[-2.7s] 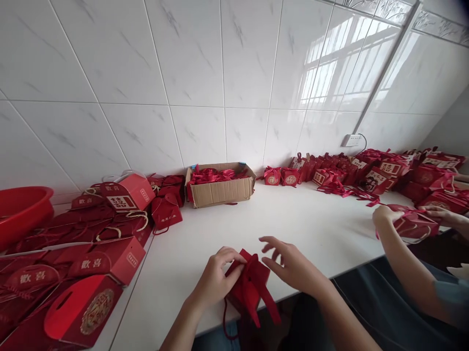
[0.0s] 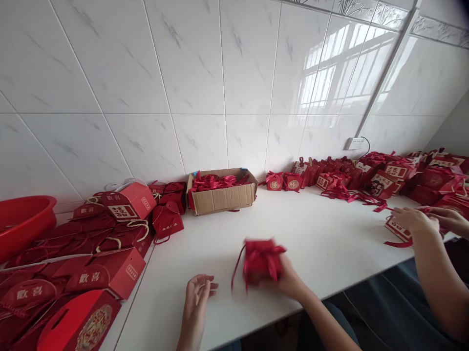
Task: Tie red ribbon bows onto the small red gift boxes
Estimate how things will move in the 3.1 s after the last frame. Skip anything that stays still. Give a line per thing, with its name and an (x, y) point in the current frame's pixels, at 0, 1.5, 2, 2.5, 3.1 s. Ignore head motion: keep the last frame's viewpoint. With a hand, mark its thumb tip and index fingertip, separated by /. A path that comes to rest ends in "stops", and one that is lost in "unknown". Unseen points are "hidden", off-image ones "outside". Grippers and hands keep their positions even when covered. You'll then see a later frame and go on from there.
small red gift box with ribbon bow: (262, 262) (287, 188) stops
small red box with gold emblem and red cord: (81, 324) hidden (271, 243) stops
red gift box with Chinese characters: (111, 273) (111, 273) (111, 273) (156, 272) (247, 254)
right hand: (261, 286)/(265, 247) (278, 260)/(279, 249) (284, 261)/(281, 248) stops

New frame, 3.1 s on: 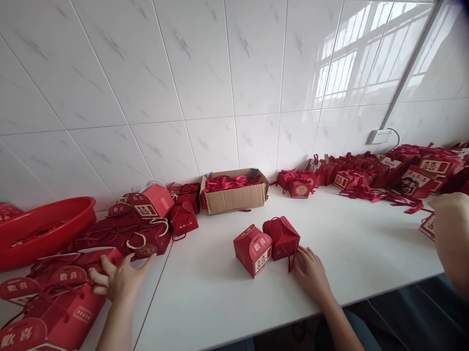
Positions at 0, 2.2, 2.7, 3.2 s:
small red box with gold emblem: (184, 218) hidden (249, 216) (249, 216)
red gift box with characters and white flap: (151, 202) (151, 202) (151, 202) (167, 200)

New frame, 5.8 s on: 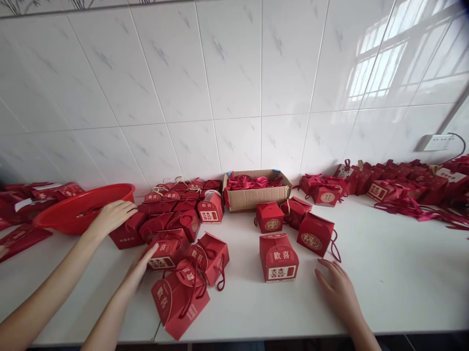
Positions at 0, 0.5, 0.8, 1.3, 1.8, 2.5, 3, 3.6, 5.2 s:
small red box with gold emblem and red cord: (316, 234) (316, 234) (316, 234) (316, 234) (316, 234) (316, 234) (316, 234) (316, 234) (295, 231)
red gift box with Chinese characters: (278, 257) (278, 257) (278, 257) (276, 251) (270, 228) (271, 229) (271, 229) (268, 223) (266, 225)
red gift box with characters and cream label: (167, 250) (164, 261) (188, 252) (216, 253) (215, 232) (208, 219) stops
red gift box with Chinese characters: (210, 258) (210, 258) (227, 254) (246, 243) (239, 227) (241, 203) stops
red gift box with characters and cord handle: (180, 299) (180, 301) (200, 297) (238, 292) (251, 258) (243, 228) stops
left hand: (156, 243)/(157, 242) (147, 311)/(136, 266) (193, 309)/(178, 258) (235, 325)/(205, 263) (226, 248)/(210, 230) (200, 229)/(184, 221) (232, 244)/(229, 229) (235, 241)/(242, 228) (236, 244)/(241, 230)
right hand: (318, 270)/(318, 261) (317, 270)/(317, 262) (317, 269)/(316, 260) (280, 279)/(293, 286) (268, 240)/(268, 249) (238, 247)/(235, 250) (240, 255)/(234, 236) (267, 237)/(266, 228) (301, 225)/(303, 222)

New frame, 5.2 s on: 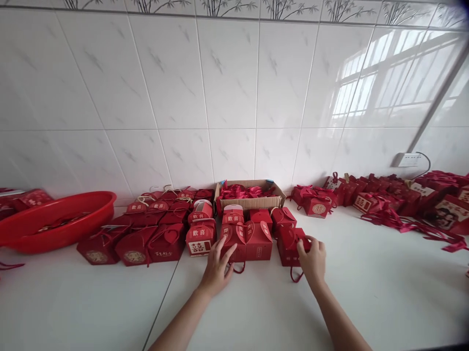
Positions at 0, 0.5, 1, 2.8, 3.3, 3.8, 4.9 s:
small red box with gold emblem and red cord: (292, 246) (284, 247) (290, 246) (296, 240) (298, 242) (296, 313) (293, 315)
dark red box with heart flap: (167, 243) (167, 243) hidden (194, 240) stops
dark red hexagonal box with gold emblem: (135, 249) (134, 250) hidden (170, 241) stops
red satin ribbon: hidden hidden hidden (281, 308) hidden hidden outside
left hand: (230, 261)/(236, 246) (127, 243)/(95, 250) unknown
right hand: (297, 239)/(299, 236) (315, 244)/(309, 240) (309, 243)/(301, 242) (373, 331)/(365, 345) unknown

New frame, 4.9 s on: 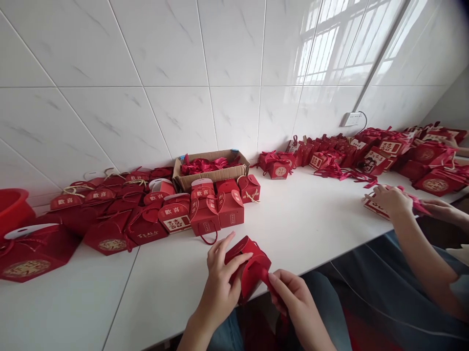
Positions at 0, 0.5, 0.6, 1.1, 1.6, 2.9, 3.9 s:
small red box with gold emblem and red cord: (248, 267) (246, 274) (246, 275) (242, 274) (241, 277) (241, 271) (245, 271)
red satin ribbon: (271, 287) (258, 269) (258, 259) (263, 271) (246, 268) (249, 264) (242, 246)
left hand: (236, 266)/(251, 257) (242, 242)/(251, 242) (244, 243)/(251, 236) (221, 251)/(223, 246) (223, 252)/(223, 248) (216, 256)/(220, 265) (170, 242)/(175, 235)
right hand: (268, 272)/(273, 295) (262, 258)/(258, 247) (267, 256)/(259, 255) (264, 245)/(261, 257) (239, 255)/(241, 273) (272, 283)/(260, 276) (299, 235)/(301, 235)

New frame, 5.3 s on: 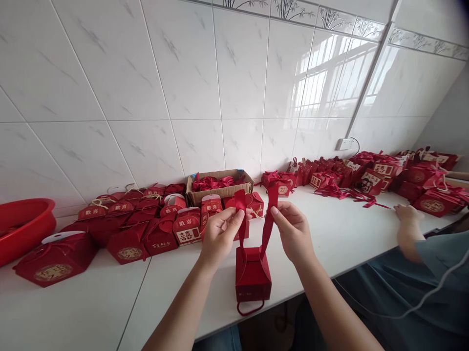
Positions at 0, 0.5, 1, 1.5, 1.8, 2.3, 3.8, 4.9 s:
small red box with gold emblem and red cord: (253, 275) (253, 275) (253, 275) (253, 275) (253, 275) (259, 266) (260, 278) (260, 278)
red satin ribbon: (256, 229) (258, 220) (252, 229) (256, 225) (262, 259) (258, 259) (261, 269) (264, 250)
left hand: (245, 212)/(252, 218) (260, 215)/(260, 230) (249, 221)/(254, 232) (225, 232)/(227, 228) (179, 276)/(177, 282) (254, 258)/(245, 251) (252, 266)/(236, 275) (264, 245)/(266, 237)
right hand: (273, 208)/(272, 208) (262, 222)/(251, 212) (263, 224)/(253, 234) (289, 225)/(277, 225) (309, 261)/(308, 254) (265, 257)/(274, 262) (281, 268)/(285, 281) (259, 264)/(260, 275)

